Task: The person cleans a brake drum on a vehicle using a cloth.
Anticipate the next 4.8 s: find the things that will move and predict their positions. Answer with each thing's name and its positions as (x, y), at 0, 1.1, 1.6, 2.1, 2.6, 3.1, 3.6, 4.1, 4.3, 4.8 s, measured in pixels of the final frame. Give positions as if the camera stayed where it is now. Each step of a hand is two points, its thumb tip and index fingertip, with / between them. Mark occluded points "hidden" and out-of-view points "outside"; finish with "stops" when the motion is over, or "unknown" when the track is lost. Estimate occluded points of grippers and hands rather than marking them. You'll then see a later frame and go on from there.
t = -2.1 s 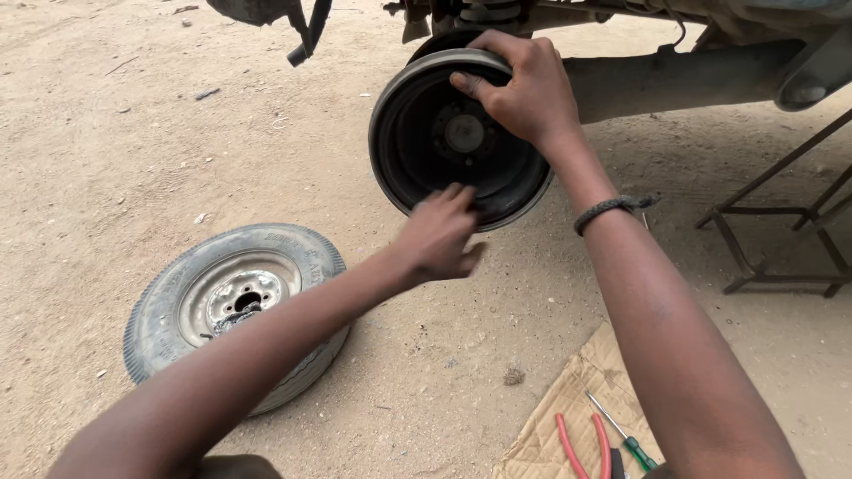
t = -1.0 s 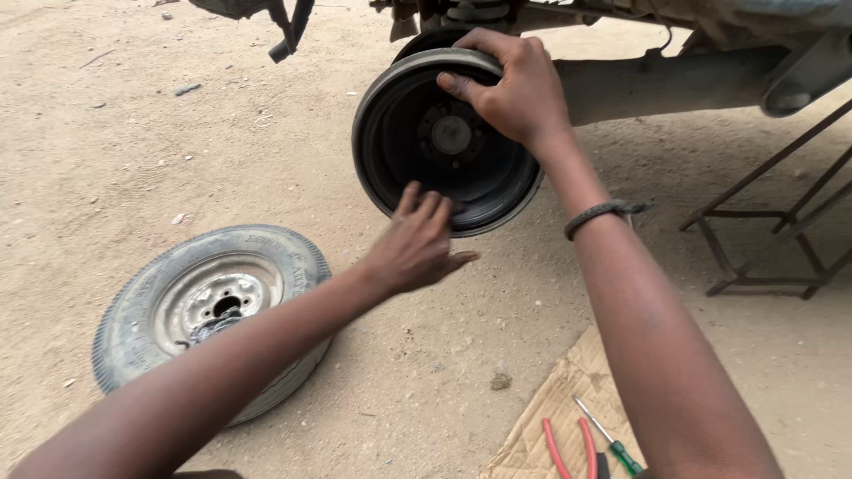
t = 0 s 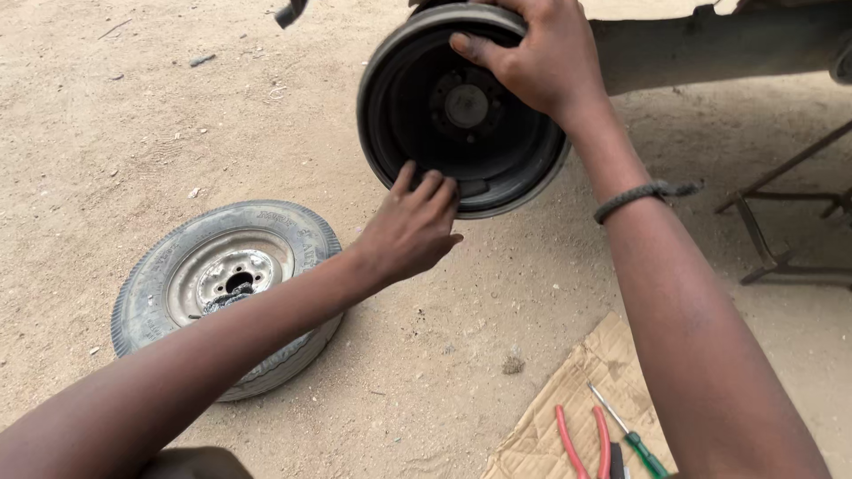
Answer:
black metal brake drum: (465, 110) (451, 116) (478, 109) (469, 119) (489, 123) (479, 108) (475, 110) (489, 113) stops
dark folded sandpaper strip: (467, 189) hidden (502, 178) (499, 127) (497, 62) (483, 50) (495, 177) (493, 186) (492, 189) hidden
left hand: (476, 245)/(458, 201) (561, 186)/(502, 155) (531, 211)/(509, 169) (544, 129)/(526, 98) (501, 37)/(501, 35) (485, 23)/(491, 29) (487, 201)/(493, 184) (404, 165)/(408, 148) (456, 225)/(482, 185) (387, 168)/(396, 149)
right hand: (457, 47)/(479, 24) (537, 38)/(527, 54) (557, 15)/(541, 55) (531, 30)/(514, 53) (546, 26)/(528, 63) (560, 27)/(524, 59) (557, 25)/(521, 48) (560, 13)/(513, 31) stops

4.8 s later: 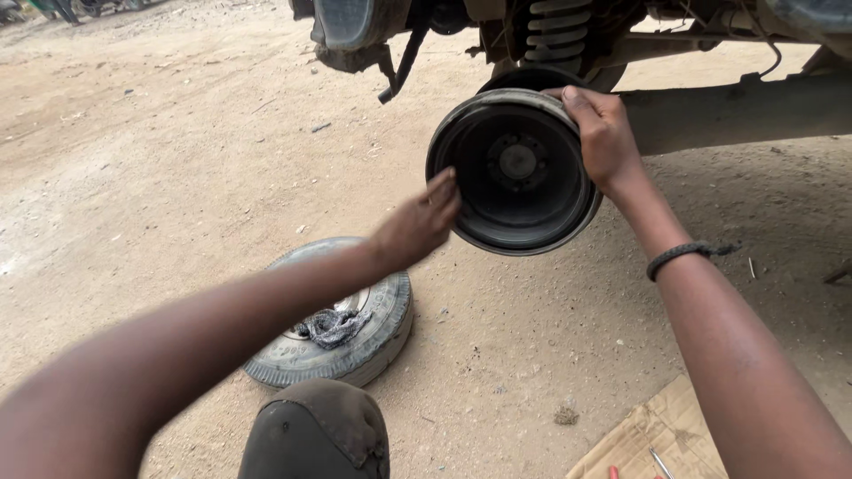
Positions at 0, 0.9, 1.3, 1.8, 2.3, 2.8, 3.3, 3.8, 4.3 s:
black metal brake drum: (515, 170) (519, 168) (511, 173) (502, 173) (500, 170) (495, 168) (486, 167) stops
dark folded sandpaper strip: hidden hidden hidden (502, 237) (517, 228) (530, 220) hidden hidden hidden
left hand: (432, 212)/(442, 196) (457, 242)/(470, 222) (454, 250)/(463, 228) (472, 256)/(482, 219) (493, 252)/(491, 245) (501, 261)/(501, 258) (517, 256)/(513, 252) (520, 261)/(522, 248) (507, 270)/(508, 239)
right hand: (577, 84)/(539, 101) (572, 83)/(538, 100) (569, 87)/(539, 104) (561, 82)/(535, 98) (569, 78)/(548, 108) (570, 78)/(573, 129) (559, 79)/(565, 135) (560, 82)/(570, 134) (559, 78)/(576, 131)

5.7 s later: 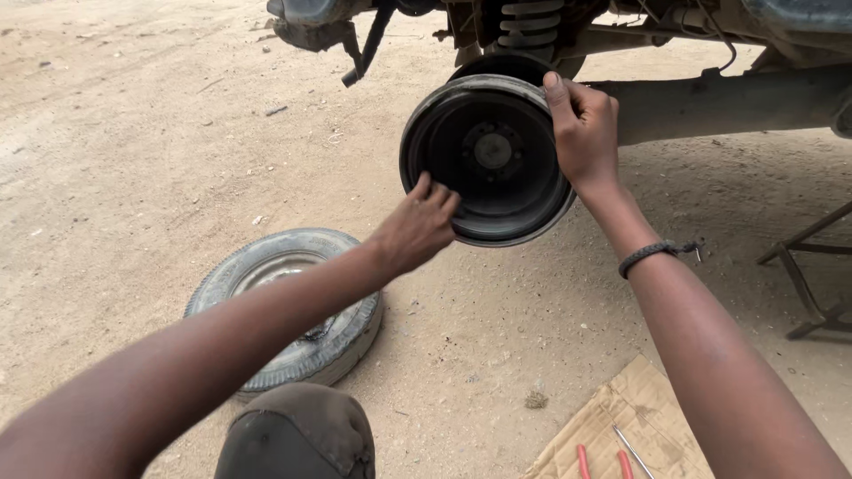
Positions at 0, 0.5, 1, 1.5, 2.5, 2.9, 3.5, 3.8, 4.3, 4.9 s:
black metal brake drum: (489, 160) (465, 153) (465, 153) (465, 153) (474, 153) (481, 162) (503, 155) (494, 156) stops
dark folded sandpaper strip: hidden (453, 185) (408, 187) (509, 173) (565, 183) (577, 209) (568, 215) (572, 205) stops
grey cloth rag: (317, 331) (317, 331) (317, 331) (384, 174) (470, 131) (503, 198) (503, 140) (462, 144) (532, 142) (454, 128)
left hand: (439, 240)/(437, 235) (441, 206)/(454, 195) (353, 264)/(331, 252) (389, 200)/(385, 192) (465, 128)/(470, 117) (486, 223)/(496, 218) (427, 142)/(429, 132) (443, 187)/(434, 168) (507, 159)/(503, 149) (436, 168)/(453, 123)
right hand: (553, 76)/(562, 129) (518, 81)/(525, 61) (418, 178)/(420, 172) (510, 161)/(512, 143) (578, 165)/(579, 153) (580, 187)/(581, 177) (582, 179)/(573, 173) (578, 174)/(569, 159) (577, 170)/(568, 160) (583, 174)/(568, 156)

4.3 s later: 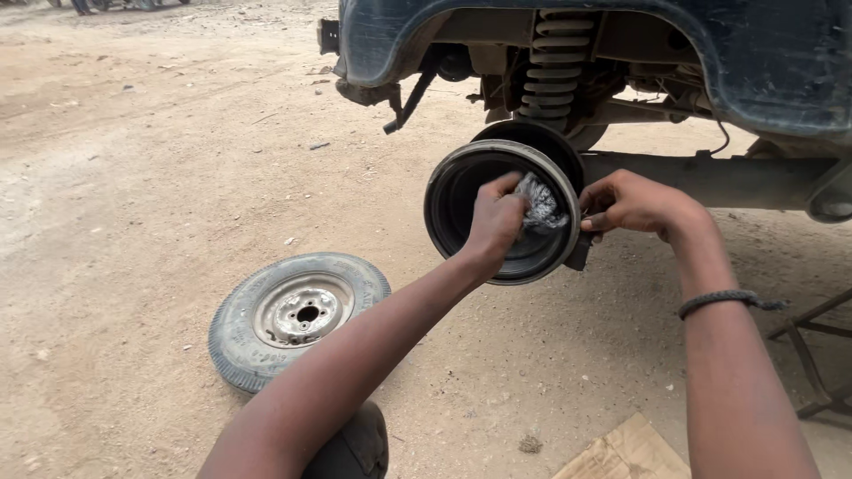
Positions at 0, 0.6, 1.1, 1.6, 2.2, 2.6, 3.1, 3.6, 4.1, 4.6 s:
dark folded sandpaper strip: (579, 250) (580, 256) (578, 255) (579, 256) (571, 256) (577, 261) (571, 270) (587, 253) (567, 248) (564, 247)
grey cloth rag: (538, 202) (471, 185) (472, 297) (472, 176) (444, 205) (429, 221) (527, 273) (432, 197) (430, 224) (526, 274)
left hand: (518, 213)/(516, 203) (454, 214)/(473, 176) (478, 257)/(466, 257) (489, 212)/(516, 190) (466, 237)/(461, 194) (465, 238)/(449, 217) (514, 250)/(511, 254) (466, 222)/(470, 184) (450, 245)/(454, 221) (519, 250)/(522, 237)
right hand: (583, 228)/(576, 218) (588, 233)/(577, 214) (584, 229)/(575, 211) (587, 230)/(578, 213) (577, 233)/(576, 214) (582, 237)/(579, 223) (576, 249)/(574, 227) (595, 234)/(591, 209) (579, 224)/(573, 198) (573, 226)/(574, 207)

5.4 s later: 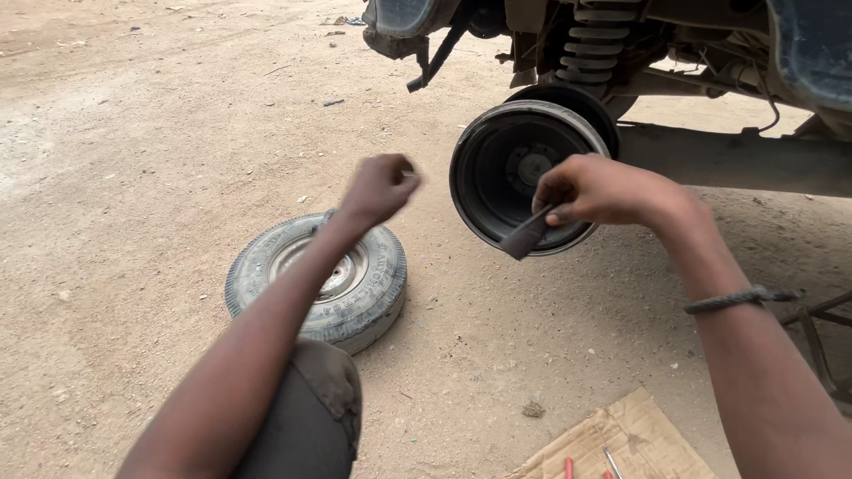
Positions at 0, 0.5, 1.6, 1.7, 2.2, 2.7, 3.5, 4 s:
dark folded sandpaper strip: (526, 236) (518, 214) hidden hidden hidden (468, 192) hidden hidden
grey cloth rag: (418, 230) (339, 223) stops
left hand: (418, 184)/(414, 180) (511, 227)/(507, 219) (511, 239)/(522, 225) (529, 264)/(546, 238) (507, 265)/(518, 246) (469, 236)/(472, 219) (535, 271)/(558, 226) (539, 284)/(549, 222)
right hand: (543, 225)/(540, 218) (544, 195)/(538, 186) (543, 99)/(551, 103) (536, 106)/(548, 104) (539, 118)/(545, 103) (550, 125)/(558, 109) (561, 126)/(567, 113) (583, 138)/(589, 138)

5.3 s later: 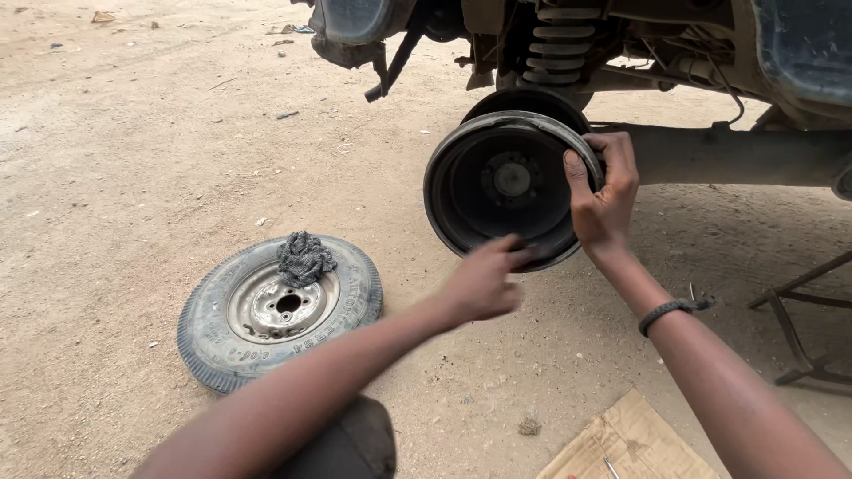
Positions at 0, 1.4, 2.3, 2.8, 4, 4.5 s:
dark folded sandpaper strip: hidden (471, 244) (541, 235) hidden hidden (446, 222)
left hand: (502, 279)/(520, 245) (450, 254)/(467, 251) (514, 285)/(520, 243) (504, 283)/(502, 277) (509, 283)/(520, 252) (466, 261)/(472, 247)
right hand: (567, 151)/(577, 150) (541, 153)/(563, 136) (573, 184)/(574, 170) (614, 140)/(614, 131) (564, 132)/(566, 144) (555, 141)/(565, 149)

